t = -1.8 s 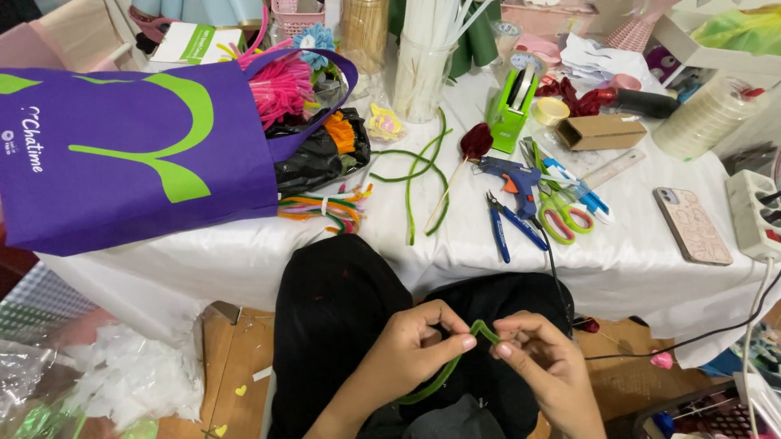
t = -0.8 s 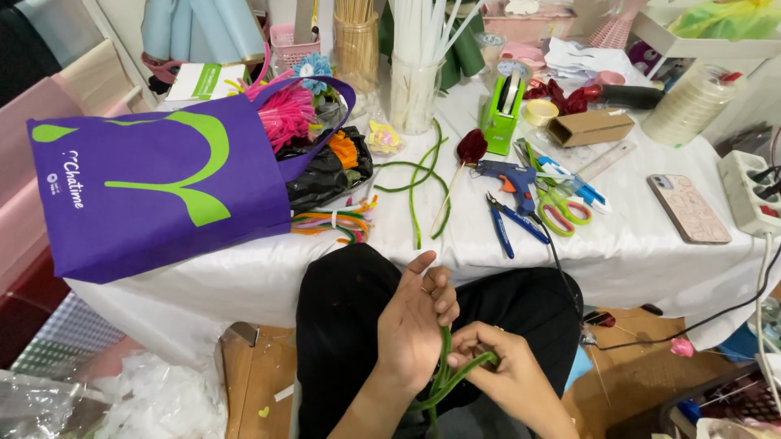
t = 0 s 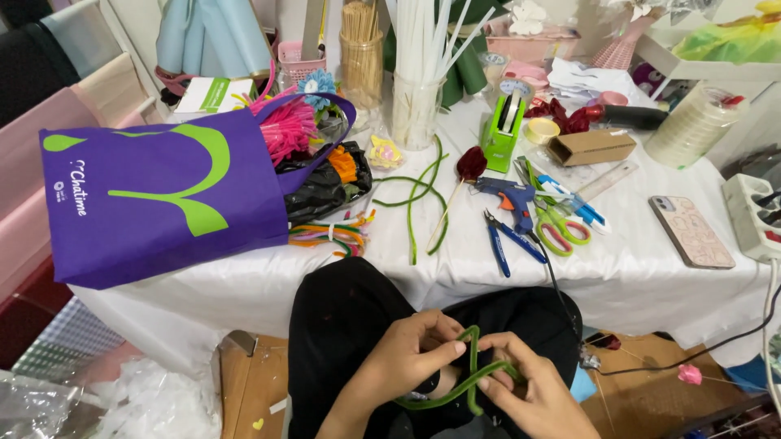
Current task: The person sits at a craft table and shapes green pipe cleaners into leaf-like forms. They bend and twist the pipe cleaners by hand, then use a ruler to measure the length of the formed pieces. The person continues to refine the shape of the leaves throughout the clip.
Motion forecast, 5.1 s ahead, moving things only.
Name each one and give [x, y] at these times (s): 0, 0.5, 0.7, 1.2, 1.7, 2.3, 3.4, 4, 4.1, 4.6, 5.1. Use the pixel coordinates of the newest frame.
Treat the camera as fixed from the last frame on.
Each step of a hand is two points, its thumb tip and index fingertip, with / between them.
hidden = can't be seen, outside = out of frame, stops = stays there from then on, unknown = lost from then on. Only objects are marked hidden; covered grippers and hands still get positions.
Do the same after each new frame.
green pipe cleaner: [472, 348] [427, 305] [433, 304] [444, 330] [452, 327] [460, 311] [469, 324] [464, 340] [468, 347] [463, 349] [479, 341]
green pipe cleaner: [470, 384] [612, 378] [573, 327] [534, 318] [469, 311] [471, 297] hidden hidden hidden hidden hidden
left hand: [463, 346]/[455, 346] [426, 312]/[410, 314] [438, 318]/[421, 325] [447, 314]/[438, 326] [447, 305]/[443, 315] [454, 312]/[449, 314] [449, 334]/[445, 339] [457, 346]/[440, 354] [461, 356]/[441, 356] [458, 351]/[454, 349] [473, 342]/[449, 354]
right hand: [479, 376]/[473, 350] [729, 381]/[674, 335] [626, 338]/[613, 348] [552, 325]/[551, 323] [474, 313]/[446, 281] [473, 308]/[470, 296] [480, 335]/[467, 321] [474, 344]/[476, 358] [475, 349]/[476, 368] [473, 355]/[473, 379] [480, 351]/[485, 360]

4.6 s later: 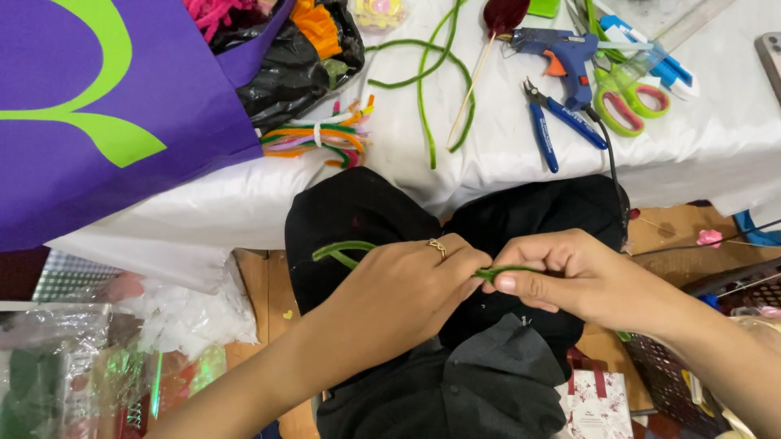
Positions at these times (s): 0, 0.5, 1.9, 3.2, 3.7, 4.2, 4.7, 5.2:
green pipe cleaner: [483, 273] [506, 264] [507, 243] [508, 269] [511, 283] [507, 252] [532, 253] [538, 230]
left hand: [478, 279]/[473, 276] [499, 270]/[467, 285] [488, 261]/[481, 264] [489, 275]/[485, 283] [494, 283]/[491, 291] [502, 266]/[487, 272] [522, 279]/[524, 277] [496, 278]/[515, 267]
right hand: [497, 279]/[495, 304] [507, 275]/[512, 283] [505, 264]/[514, 267] [520, 260]/[522, 275] [506, 291]/[510, 297] [508, 260]/[513, 265] [538, 247]/[551, 255] [548, 224]/[564, 235]

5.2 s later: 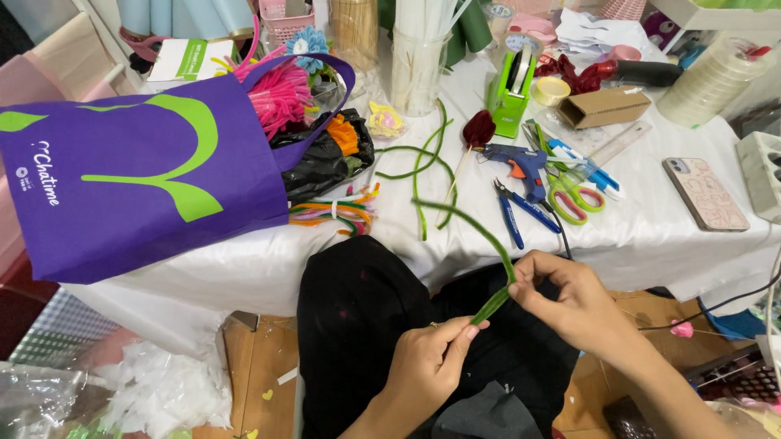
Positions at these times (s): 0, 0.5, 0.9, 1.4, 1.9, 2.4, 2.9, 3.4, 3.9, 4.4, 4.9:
green pipe cleaner: [503, 290] [514, 281] [534, 273] [531, 300] [520, 322] [516, 313] [491, 315] [488, 320] [489, 325] [496, 314] [487, 312]
left hand: [470, 329]/[487, 322] [453, 340]/[473, 333] [458, 339]/[478, 342] [494, 367]/[488, 362] [511, 315]/[508, 320] [511, 308]/[508, 311] [491, 298]/[492, 292] [486, 301]/[488, 296] [489, 304]/[490, 301] [493, 321]/[489, 317] [481, 315]/[479, 318]
right hand: [510, 286]/[524, 296] [524, 274]/[536, 283] [546, 262]/[558, 274] [542, 302]/[547, 305] [522, 325]/[531, 325] [524, 307]/[527, 308] [505, 297]/[498, 287] [499, 306]/[498, 302] [497, 302]/[493, 294] [508, 293]/[511, 278] [495, 310]/[501, 277]

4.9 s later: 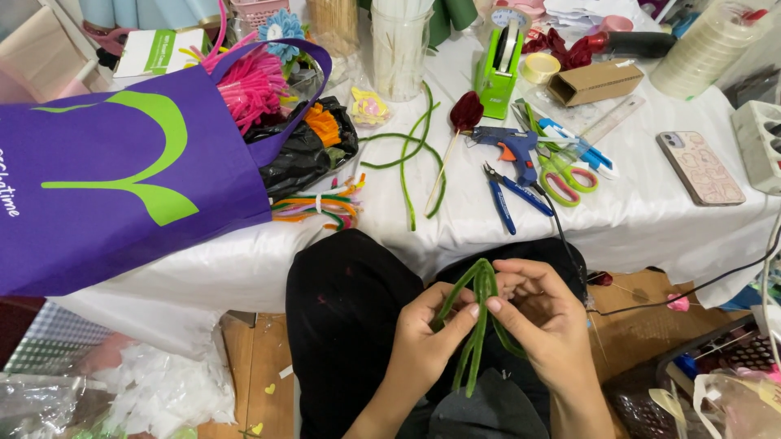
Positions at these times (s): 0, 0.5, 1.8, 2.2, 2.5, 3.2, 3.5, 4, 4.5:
green pipe cleaner: [482, 302] [480, 308] [503, 309] [508, 307] [493, 308] [472, 306] [452, 301] [445, 303] [438, 295]
left hand: [476, 306]/[475, 309] [485, 313]/[484, 315] [503, 317]/[494, 321] [508, 319]/[510, 321] [497, 314]/[497, 304] [470, 313]/[465, 318] [452, 304]/[449, 316] [444, 312]/[439, 324] [438, 307]/[435, 309]
right hand: [491, 300]/[496, 266] [493, 305]/[485, 270] [517, 278]/[522, 295] [519, 274]/[527, 289] [506, 272]/[512, 287] [489, 278]/[481, 272] [600, 188]/[572, 173] [589, 173]/[567, 152] [581, 151]/[592, 130]

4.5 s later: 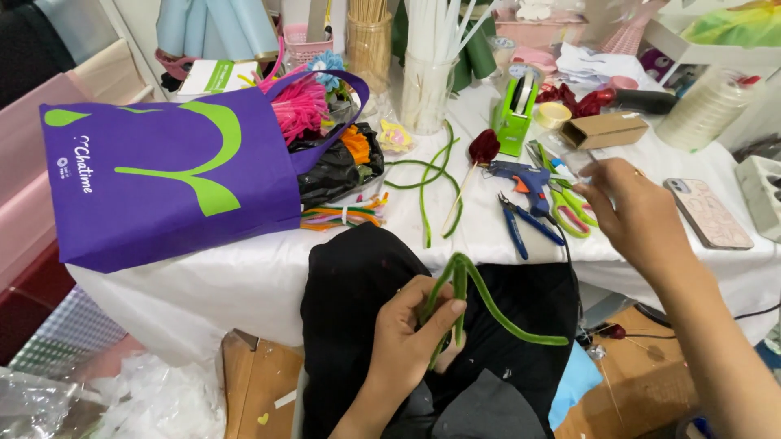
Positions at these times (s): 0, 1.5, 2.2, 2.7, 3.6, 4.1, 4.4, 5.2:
green pipe cleaner: [460, 293] [476, 308] [483, 310] [483, 313] [479, 315] [478, 315] [479, 315] [484, 313]
clear plastic ruler: [583, 165] [516, 351] stops
left hand: [459, 302]/[456, 305] [480, 317]/[477, 320] [489, 324]/[483, 330] [488, 326]/[483, 331] [486, 326]/[482, 333] [485, 324]/[479, 333] [487, 326]/[484, 332] [492, 328]/[490, 323]
right hand: [581, 190]/[589, 174] [512, 333]/[537, 289] [504, 325]/[522, 283] [501, 323]/[521, 283] [501, 333]/[517, 291] [500, 337]/[512, 288] [495, 336]/[514, 287] [498, 329]/[521, 281]

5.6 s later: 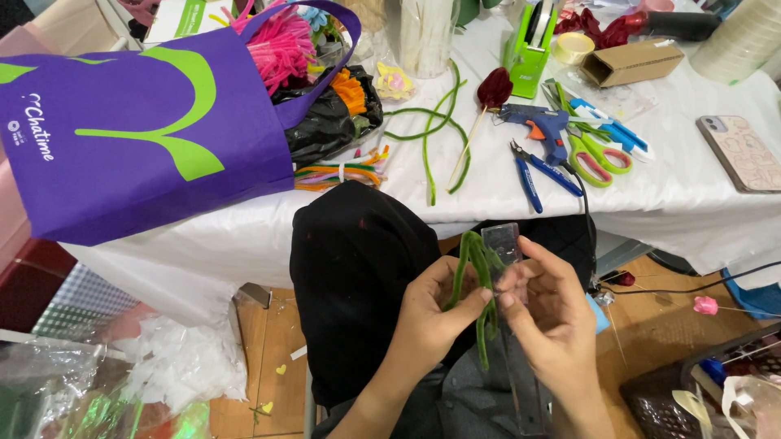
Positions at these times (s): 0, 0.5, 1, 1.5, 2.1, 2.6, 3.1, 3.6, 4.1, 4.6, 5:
green pipe cleaner: [480, 276] [438, 261] [415, 256] [427, 256] [430, 256] [447, 262] [449, 267] [445, 275] [450, 276] [459, 275] [458, 274]
clear plastic ruler: [515, 324] [645, 150] [651, 142] [639, 138] [620, 135] [625, 139] stops
left hand: [489, 289]/[481, 290] [452, 275]/[449, 267] [431, 271]/[429, 259] [444, 271]/[441, 260] [447, 272]/[445, 258] [460, 272]/[454, 261] [467, 279]/[462, 268] [462, 279]/[460, 283] [458, 281]/[459, 277] [472, 282]/[464, 297] [466, 276]/[457, 292]
right hand: [503, 296]/[521, 243] [654, 152]/[646, 140] [661, 170]/[659, 168] [655, 174]/[660, 172] [647, 192]/[621, 179] [470, 282]/[464, 269] [475, 278]/[469, 277] [475, 281]/[470, 279] [477, 278]/[469, 289] [475, 284]/[479, 285] [491, 284]/[480, 273]

